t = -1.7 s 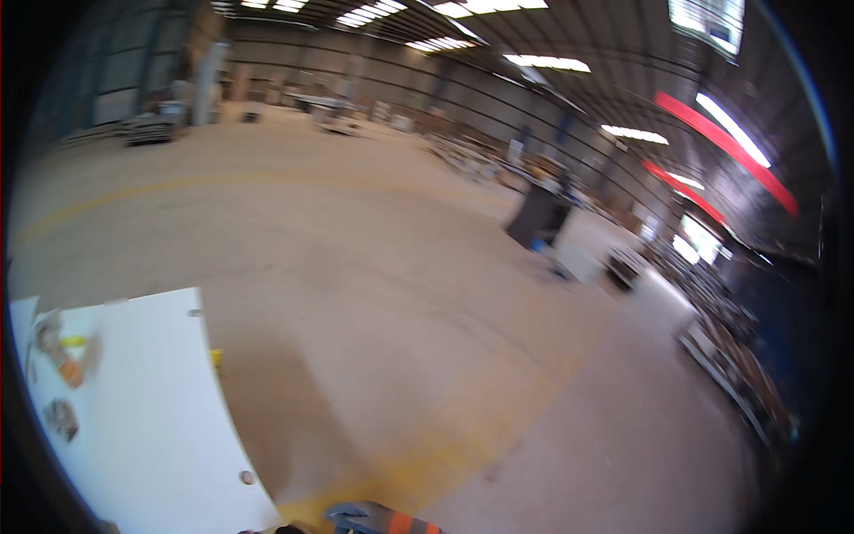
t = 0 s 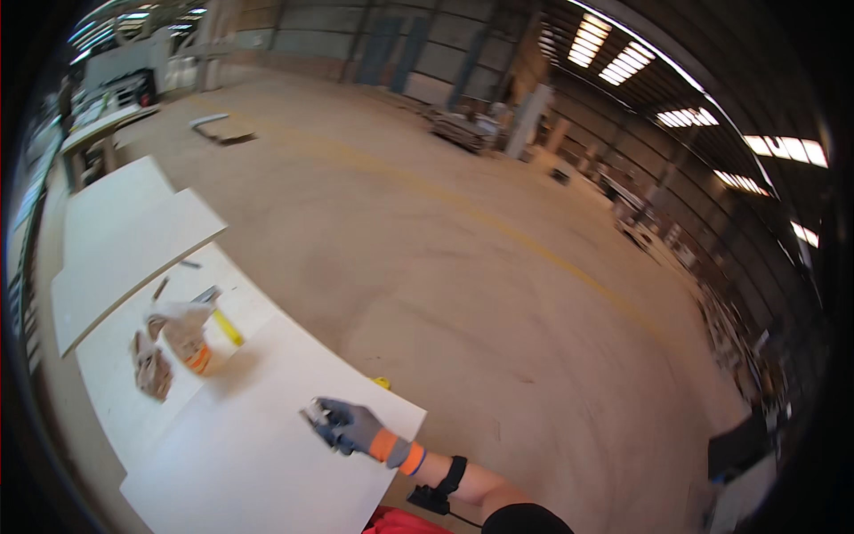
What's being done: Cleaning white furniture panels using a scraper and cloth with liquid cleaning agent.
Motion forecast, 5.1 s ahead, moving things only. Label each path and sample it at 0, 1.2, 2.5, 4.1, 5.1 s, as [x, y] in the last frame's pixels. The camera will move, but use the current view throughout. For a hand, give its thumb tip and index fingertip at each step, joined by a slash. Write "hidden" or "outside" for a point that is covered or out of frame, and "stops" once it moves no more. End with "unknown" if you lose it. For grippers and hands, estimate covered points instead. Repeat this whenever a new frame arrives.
white furniture panel with label: [267, 454] [271, 474] [270, 464] [302, 491] [291, 467]
metal utility knives: [315, 418] [242, 300] stops
right hand: [323, 428]/[316, 401] [247, 314]/[246, 286] [333, 312]/[331, 334] [454, 332]/[436, 329] [446, 314]/[447, 305]

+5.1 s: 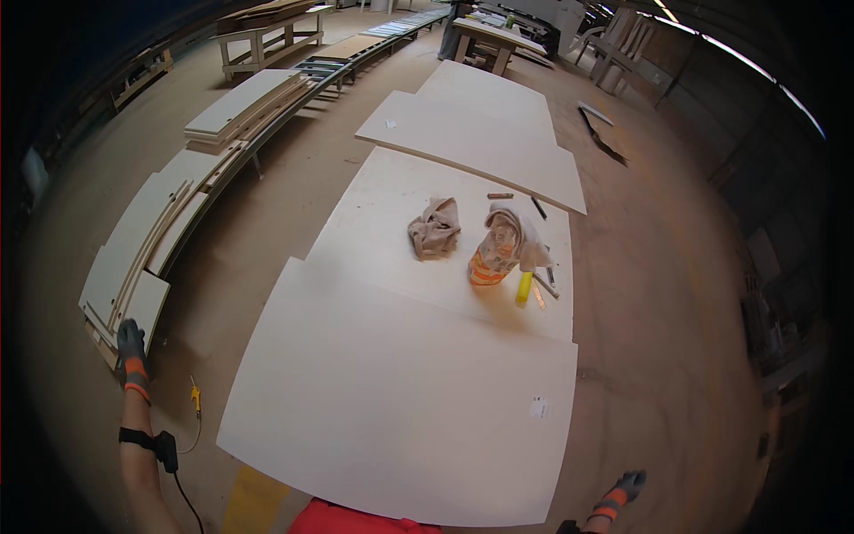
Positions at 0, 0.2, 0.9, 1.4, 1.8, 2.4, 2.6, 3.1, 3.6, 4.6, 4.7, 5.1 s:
beige wiping cloth: [434, 230] [434, 230] [421, 235] [416, 341] [442, 389] outside [528, 506] [477, 342] stops
yellow-handled scraper: [526, 278] [526, 278] [527, 260] [605, 299] outside outside outside outside outside outside outside outside
left hand: [131, 319]/[135, 318] [328, 213]/[316, 195] [408, 240]/[404, 235] [388, 361]/[384, 332] [450, 408]/[460, 364] outside [520, 505]/[551, 489] [486, 323]/[496, 298] [491, 326]/[498, 300] stops
right hand: [637, 455]/[642, 450] [572, 318]/[576, 305] [522, 258]/[538, 249] [612, 297]/[604, 289] outside/[634, 522] outside outside outside outside outside outside outside/[529, 530]

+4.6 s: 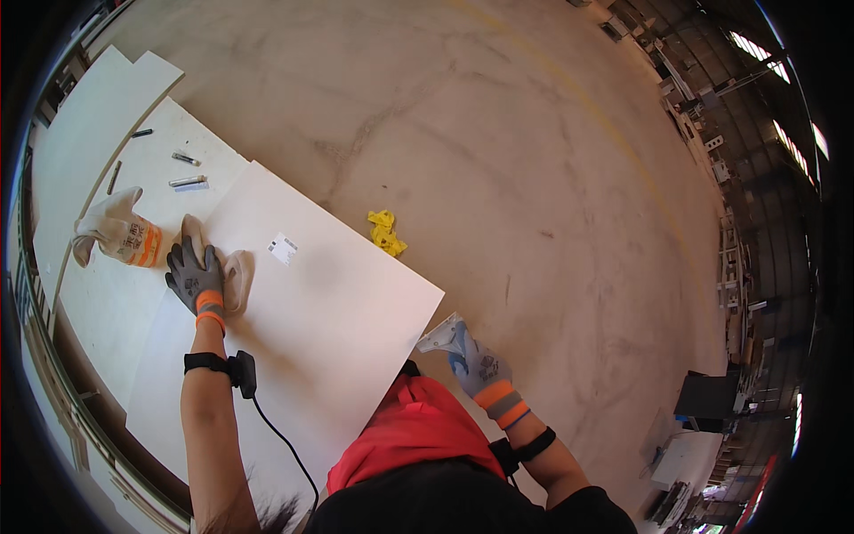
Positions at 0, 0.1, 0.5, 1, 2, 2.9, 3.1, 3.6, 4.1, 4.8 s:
yellow-handled scraper: [460, 350] [460, 342] [455, 331] [448, 329] [434, 305] [427, 295] [414, 284] [417, 286] [395, 264] [377, 248]
right hand: [456, 363]/[467, 327] [455, 357]/[465, 321] [453, 339]/[455, 308] [444, 337]/[446, 307] [429, 312]/[416, 284] [426, 302]/[420, 274] [414, 291]/[407, 263] [422, 296]/[416, 266] [396, 271]/[390, 241] [378, 254]/[369, 227]

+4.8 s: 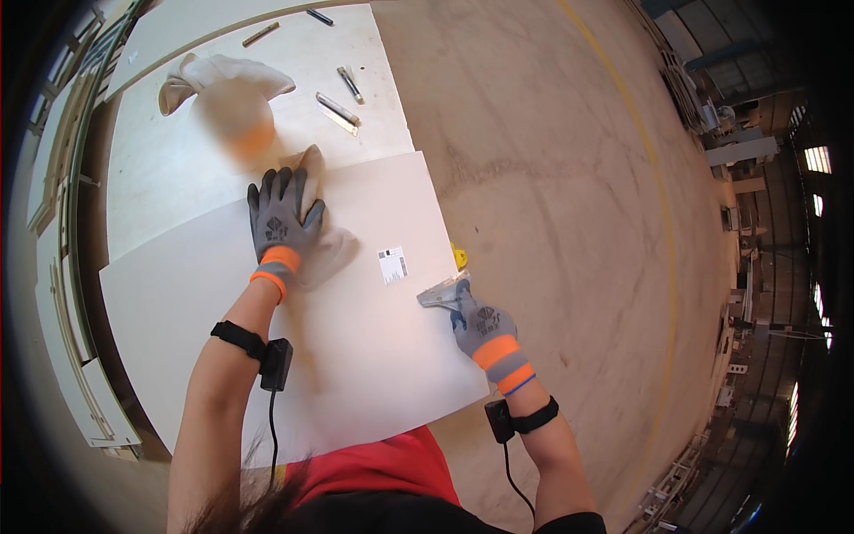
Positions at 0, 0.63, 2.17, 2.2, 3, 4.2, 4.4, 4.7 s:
beige wiping cloth: [317, 230] [319, 230] [314, 230] [313, 231] [310, 219] [344, 307] [290, 319] [197, 382]
yellow-handled scraper: [460, 310] [463, 312] [439, 207] [437, 204] [442, 179] [367, 182] [339, 187] [291, 198]
right hand: [459, 316]/[466, 286] [460, 324]/[468, 294] [438, 214]/[442, 188] [437, 208]/[440, 183] [445, 185]/[429, 164] [372, 186]/[350, 177] [344, 192]/[327, 185] [298, 200]/[271, 195]

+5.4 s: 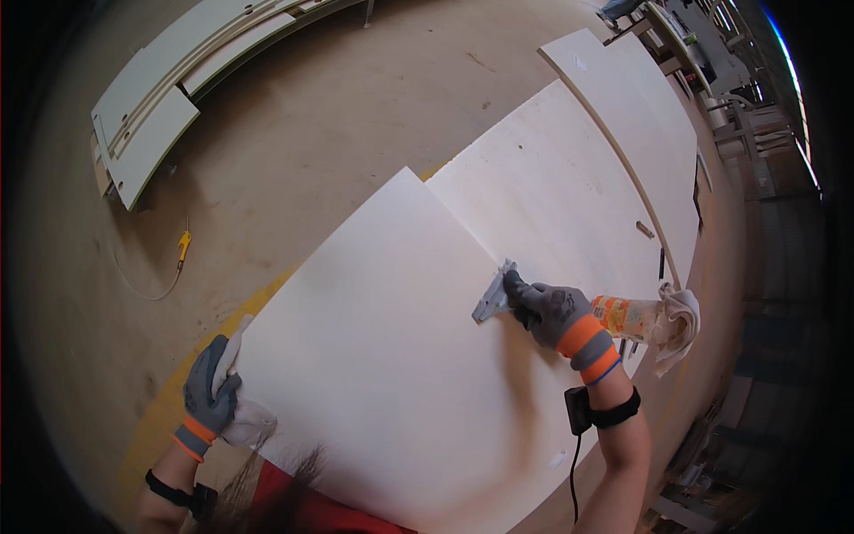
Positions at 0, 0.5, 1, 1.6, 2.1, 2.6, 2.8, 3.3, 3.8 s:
beige wiping cloth: [240, 394] [244, 385] [244, 380] [262, 333] [518, 374] outside outside [363, 508] [367, 514]
yellow-handled scraper: [520, 303] [458, 227] [465, 118] [479, 387] outside outside outside [504, 533] outside
left hand: [232, 382]/[223, 343] [245, 387]/[236, 357] [249, 392]/[234, 357] [268, 332]/[261, 279] [541, 366]/[552, 331] outside/[504, 532] outside [363, 487]/[361, 491] [370, 493]/[372, 492]
right hand: [524, 310]/[509, 283] [471, 234]/[445, 209] [460, 144]/[457, 117] [474, 403]/[488, 363] outside/[530, 526] outside outside/[531, 529] outside outside/[481, 533]

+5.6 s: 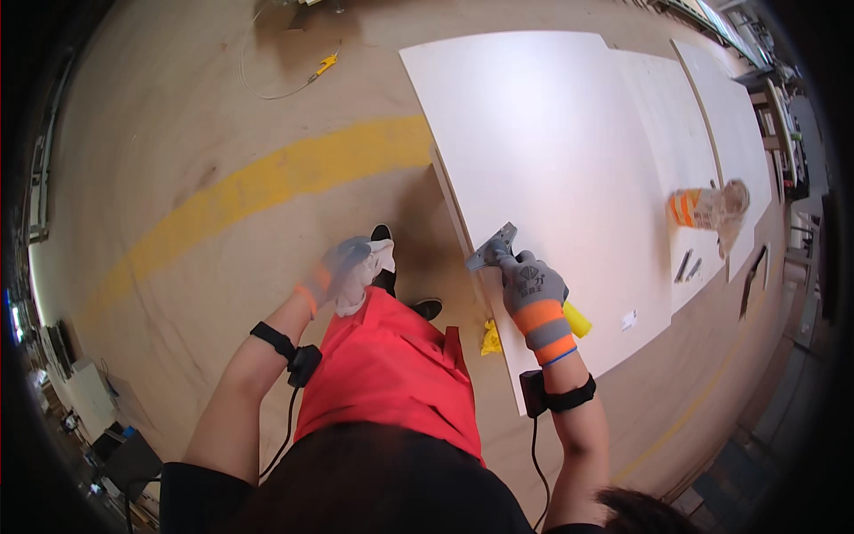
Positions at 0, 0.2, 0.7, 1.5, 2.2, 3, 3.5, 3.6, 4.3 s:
beige wiping cloth: [363, 274] [356, 265] [354, 241] [375, 162] [382, 133] [377, 103] [369, 101] [367, 99] [394, 90]
yellow-handled scraper: [520, 274] [512, 215] [526, 236] [470, 167] [432, 174] [477, 150] [544, 128] [551, 125] [625, 117]
left hand: [375, 260]/[380, 254] [367, 251]/[365, 242] [360, 216]/[361, 214] [396, 146]/[404, 154] [416, 135]/[404, 144] [410, 150]/[397, 142] [396, 152]/[384, 144] [394, 151]/[383, 143] [404, 93]/[396, 99]
right hand: [514, 287]/[500, 259] [505, 216]/[494, 199] [513, 237]/[506, 223] [456, 173]/[465, 146] [418, 179]/[442, 156] [471, 144]/[491, 134] [547, 120]/[554, 113] [556, 118]/[560, 110] [631, 99]/[635, 95]

